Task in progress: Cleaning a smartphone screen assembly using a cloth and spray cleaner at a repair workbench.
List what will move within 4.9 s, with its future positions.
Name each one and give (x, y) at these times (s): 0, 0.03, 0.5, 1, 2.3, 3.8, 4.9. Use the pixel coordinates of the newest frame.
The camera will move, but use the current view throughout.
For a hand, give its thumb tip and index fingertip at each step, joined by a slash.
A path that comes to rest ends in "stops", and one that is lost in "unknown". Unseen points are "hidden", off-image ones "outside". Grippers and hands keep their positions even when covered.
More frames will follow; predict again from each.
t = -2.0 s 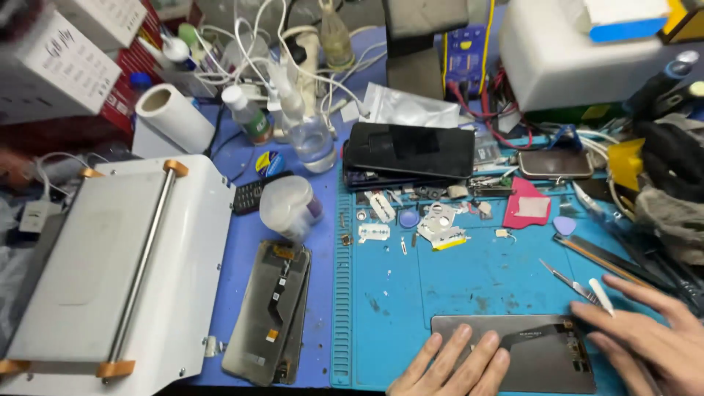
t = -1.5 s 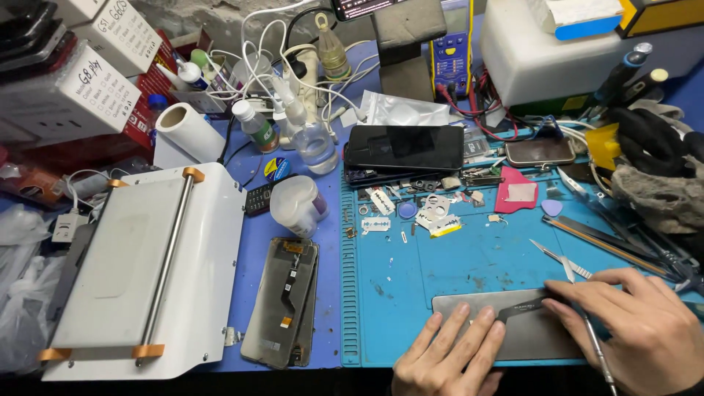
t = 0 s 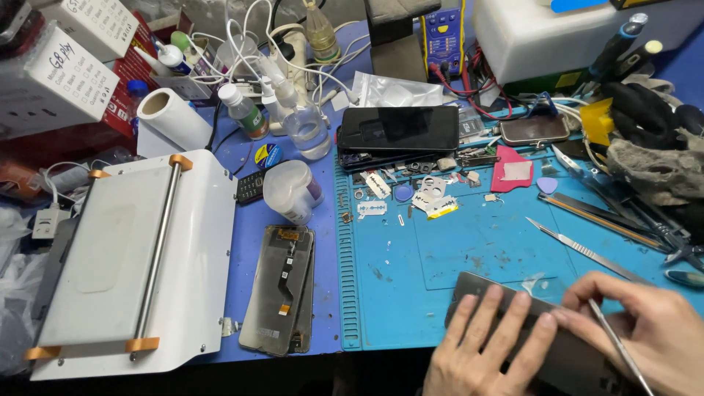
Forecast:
cracked phone screen assembly with silver back: (526, 335) (528, 340) (535, 370) (508, 351) hidden (498, 344) (494, 339)
thin metal pry tool: (618, 346) (613, 345) (676, 366) (631, 328) (592, 322) (622, 317) (600, 331)
left hand: (532, 361)/(552, 319) (541, 359)/(558, 323) (553, 387)/(574, 374) (518, 369)/(531, 353) unknown
right hand: (554, 315)/(570, 323) (559, 322)/(575, 336) (613, 328)/(592, 307) (597, 311)/(572, 292) (581, 319)/(549, 287) (617, 310)/(614, 316) (608, 331)/(580, 333)

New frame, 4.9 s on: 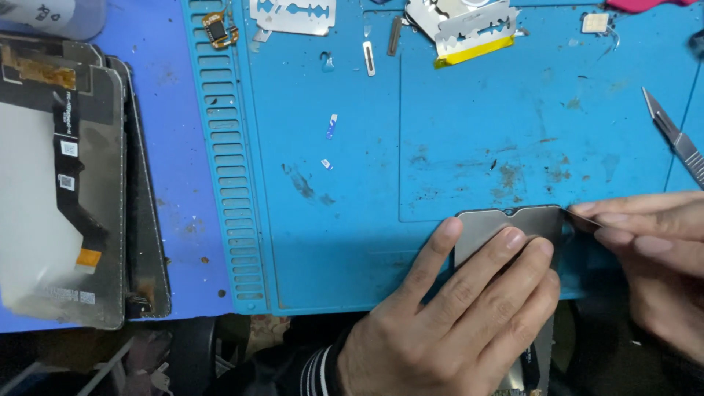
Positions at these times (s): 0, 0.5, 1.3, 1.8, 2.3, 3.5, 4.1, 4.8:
cracked phone screen assembly with silver back: (506, 303) (508, 309) (507, 310) (509, 314) (509, 315) (505, 317) stops
thin metal pry tool: (621, 232) (623, 232) (616, 228) (623, 222) (626, 216) (620, 207) (617, 205) (625, 202)
left hand: (555, 308)/(552, 292) (552, 313)/(557, 290) (544, 315)/(556, 287) (550, 316)/(559, 291) (551, 313)/(558, 289) (547, 314)/(554, 290) (543, 316)/(553, 288) (548, 311)/(551, 290)
right hand: (636, 237)/(587, 223) (631, 235)/(583, 223) (626, 234)/(579, 222) (623, 217)/(588, 210) (610, 214)/(585, 208) (600, 200)/(577, 206) (592, 205)/(572, 215) (610, 197)/(590, 197)

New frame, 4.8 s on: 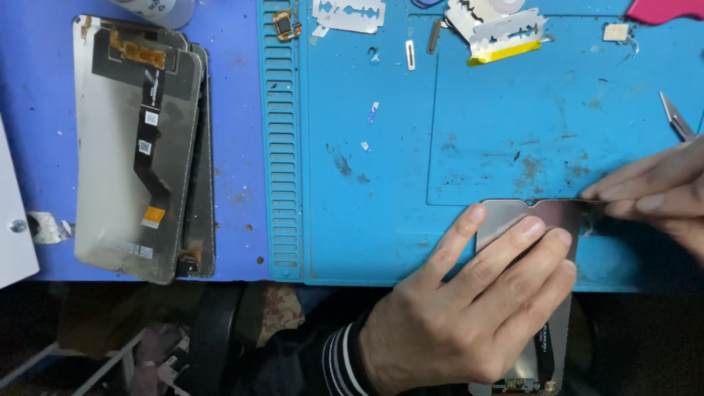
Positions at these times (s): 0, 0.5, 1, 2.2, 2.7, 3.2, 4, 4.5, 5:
cracked phone screen assembly with silver back: (523, 298) (524, 300) (521, 300) (518, 302) (521, 302) (524, 302) (526, 305) (527, 306) (530, 320)
thin metal pry tool: (638, 207) (631, 207) (622, 208) (623, 213) (628, 216) (635, 213) (632, 218) (614, 234) (611, 252)
left hand: (566, 290)/(569, 272) (558, 297)/(568, 272) (559, 301)/(567, 273) (559, 300)/(566, 276) (561, 306)/(571, 276) (563, 301)/(571, 277) (568, 306)/(578, 279) (562, 310)/(575, 281) (557, 328)/(579, 290)
right hand: (624, 201)/(604, 201) (613, 214)/(585, 214) (598, 206)/(579, 214) (590, 201)/(570, 217) (592, 211)/(579, 227) (604, 207)/(574, 207) (615, 218)/(568, 197) (614, 252)/(560, 205) (612, 296)/(583, 264)

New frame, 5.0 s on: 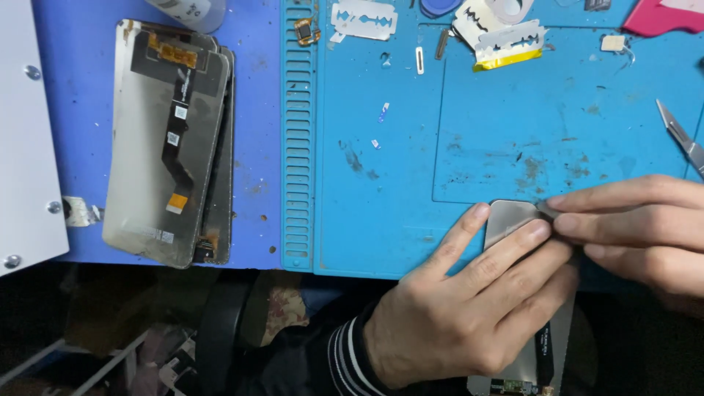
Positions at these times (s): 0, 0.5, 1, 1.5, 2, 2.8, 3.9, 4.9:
cracked phone screen assembly with silver back: (526, 300) (509, 199) (527, 214) (529, 216) (543, 226) (538, 251) (547, 281) (556, 300)
thin metal pry tool: (605, 242) hidden hidden hidden (623, 200) outside (696, 91) (672, 116)
left hand: (550, 304)/(572, 273) (540, 185)/(545, 180) (555, 223)/(568, 209) (551, 229)/(577, 214) (581, 250)/(608, 217) (567, 274)/(583, 261) (574, 310)/(588, 281) (581, 323)/(600, 293)
right hand: (607, 284)/(579, 254) (583, 235)/(581, 225) (655, 267)/(610, 239) (640, 267)/(602, 239) (678, 243)/(629, 230) outside (690, 183)/(697, 152) outside

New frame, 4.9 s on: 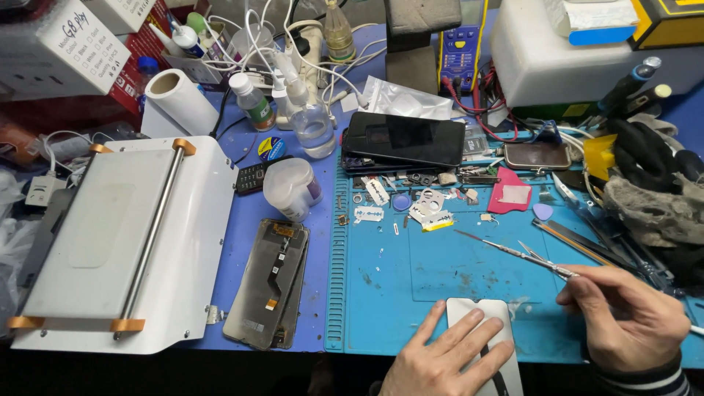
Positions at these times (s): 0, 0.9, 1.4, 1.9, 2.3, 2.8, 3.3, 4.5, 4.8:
cracked phone screen assembly with silver back: (484, 354) (347, 310) (343, 297) (342, 295) (339, 295) (339, 293) (335, 293) (362, 309) (418, 334)
thin metal pry tool: (556, 270) (600, 303) (643, 279) stops
frayed grey cloth: (658, 209) (658, 209) (649, 178) (622, 286) (621, 249) (516, 273) hidden hidden (628, 394)
left hand: (498, 363)/(508, 348) (369, 298)/(373, 259) (341, 290)/(360, 262) (334, 285)/(354, 259) (337, 287)/(352, 259) (334, 286)/(352, 257) (335, 284)/(351, 258) (374, 300)/(390, 272) (451, 336)/(463, 302)
right hand: (578, 271)/(572, 266) (643, 317)/(645, 310) (668, 197)/(658, 159) (603, 299)/(601, 289) (616, 265)/(631, 244) (537, 271)/(524, 246) (657, 357)/(612, 349) outside outside/(632, 380)

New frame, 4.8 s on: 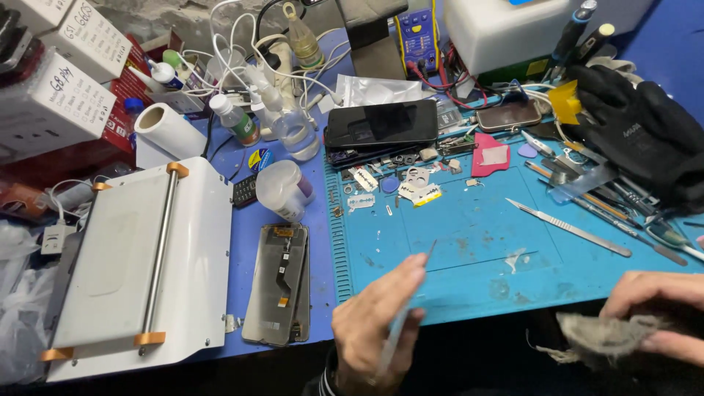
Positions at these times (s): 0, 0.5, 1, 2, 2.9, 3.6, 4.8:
cracked phone screen assembly with silver back: (403, 314) (467, 279) (454, 282) stops
frayed grey cloth: (605, 335) (646, 315) (569, 322) (445, 353) (461, 356) (414, 352) (486, 370)
left hand: (418, 303)/(424, 270) (487, 285)/(496, 230) (513, 334)/(510, 267) (412, 365)/(404, 357) (412, 367)/(415, 354) (402, 337)/(402, 313) (387, 335)/(400, 326)
right hand: (641, 341)/(610, 323) (655, 307)/(640, 290) (598, 326)/(582, 314) (446, 374)/(447, 343) (485, 335)/(478, 326) (481, 353)/(468, 274) (633, 330)/(608, 312)

